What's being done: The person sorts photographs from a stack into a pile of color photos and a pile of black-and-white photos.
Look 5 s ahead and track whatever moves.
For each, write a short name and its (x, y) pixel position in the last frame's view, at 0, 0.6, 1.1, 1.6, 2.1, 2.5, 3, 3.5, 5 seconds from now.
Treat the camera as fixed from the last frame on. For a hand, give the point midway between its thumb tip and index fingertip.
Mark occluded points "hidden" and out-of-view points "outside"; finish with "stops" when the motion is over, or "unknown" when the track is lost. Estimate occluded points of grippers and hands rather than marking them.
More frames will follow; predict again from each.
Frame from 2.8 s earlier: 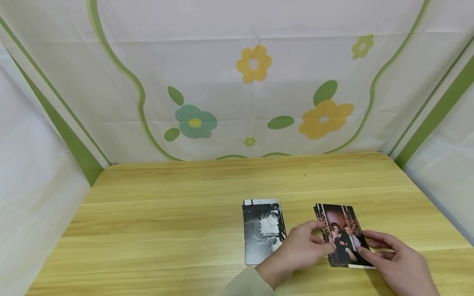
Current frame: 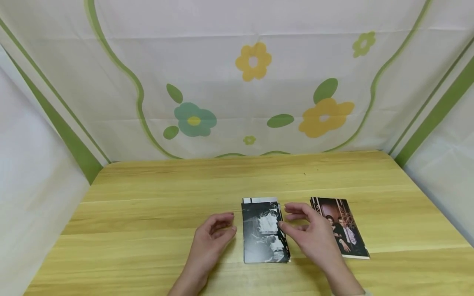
left hand: (235, 225) (237, 225) (240, 227) (238, 230) (235, 227) (234, 223) (236, 224) (242, 223) (250, 228)
right hand: (283, 216) (282, 216) (282, 218) (278, 222) (279, 221) (280, 221) (281, 220) (280, 219) (275, 228)

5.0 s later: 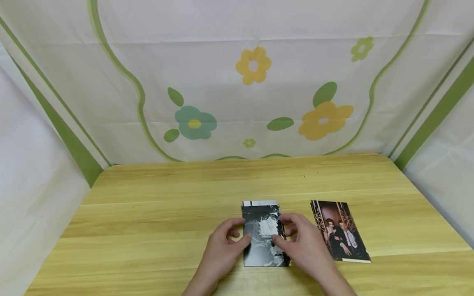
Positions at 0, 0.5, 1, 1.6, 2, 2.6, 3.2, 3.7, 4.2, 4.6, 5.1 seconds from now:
dark black-and-white photo: (263, 235) (262, 234) (264, 236) (262, 231) (261, 229) (257, 225) (255, 222) (255, 220) (254, 221) (254, 222) (234, 223)
left hand: (250, 230) (249, 230) (248, 232) (243, 227) (242, 226) (239, 224) (236, 221) (236, 220) (234, 220) (234, 221) (214, 221)
right hand: (276, 231) (273, 234) (272, 236) (274, 231) (276, 226) (277, 227) (276, 226) (277, 223) (276, 225) (275, 226) (254, 227)

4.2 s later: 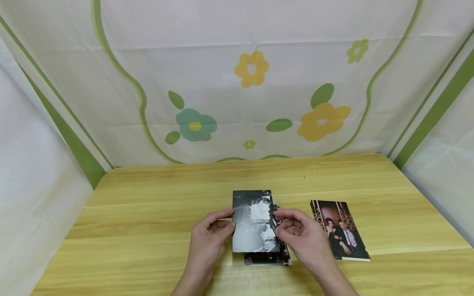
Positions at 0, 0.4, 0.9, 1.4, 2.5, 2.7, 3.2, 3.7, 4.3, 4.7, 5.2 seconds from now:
dark black-and-white photo: (254, 220) (254, 221) (235, 222) (195, 231) (184, 232) stops
left hand: (235, 220) (234, 220) (214, 221) (177, 231) (168, 234) (168, 236) (170, 233) (206, 230) (235, 235) stops
right hand: (276, 225) (275, 225) (254, 227) (212, 237) (197, 244) (195, 244) (197, 246) (242, 226) (276, 215) (282, 217) (280, 223)

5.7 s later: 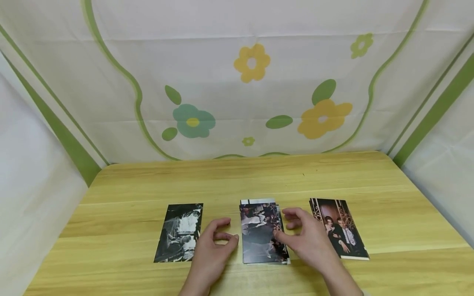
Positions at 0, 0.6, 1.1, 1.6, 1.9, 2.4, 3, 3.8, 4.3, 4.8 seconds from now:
left hand: (236, 231) (245, 230) (249, 235) (247, 232) (248, 232) (250, 233) (250, 233) (250, 234) (247, 234) (245, 233)

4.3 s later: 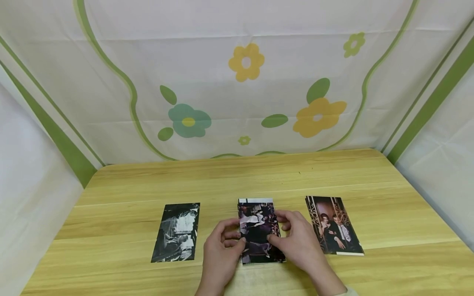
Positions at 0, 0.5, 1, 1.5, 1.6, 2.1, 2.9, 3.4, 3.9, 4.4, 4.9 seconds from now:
purple-toned color photo: (259, 232) (259, 232) (259, 232) (257, 227) (257, 227) (254, 223) (251, 218) (250, 217) (268, 210) (322, 214) (340, 223)
left hand: (244, 232) (242, 231) (244, 233) (239, 229) (239, 229) (237, 228) (232, 223) (231, 222) (254, 215) (302, 213) (328, 228)
right hand: (271, 227) (271, 227) (271, 227) (273, 223) (273, 222) (272, 220) (270, 218) (269, 221) (289, 214) (339, 215) (364, 227)

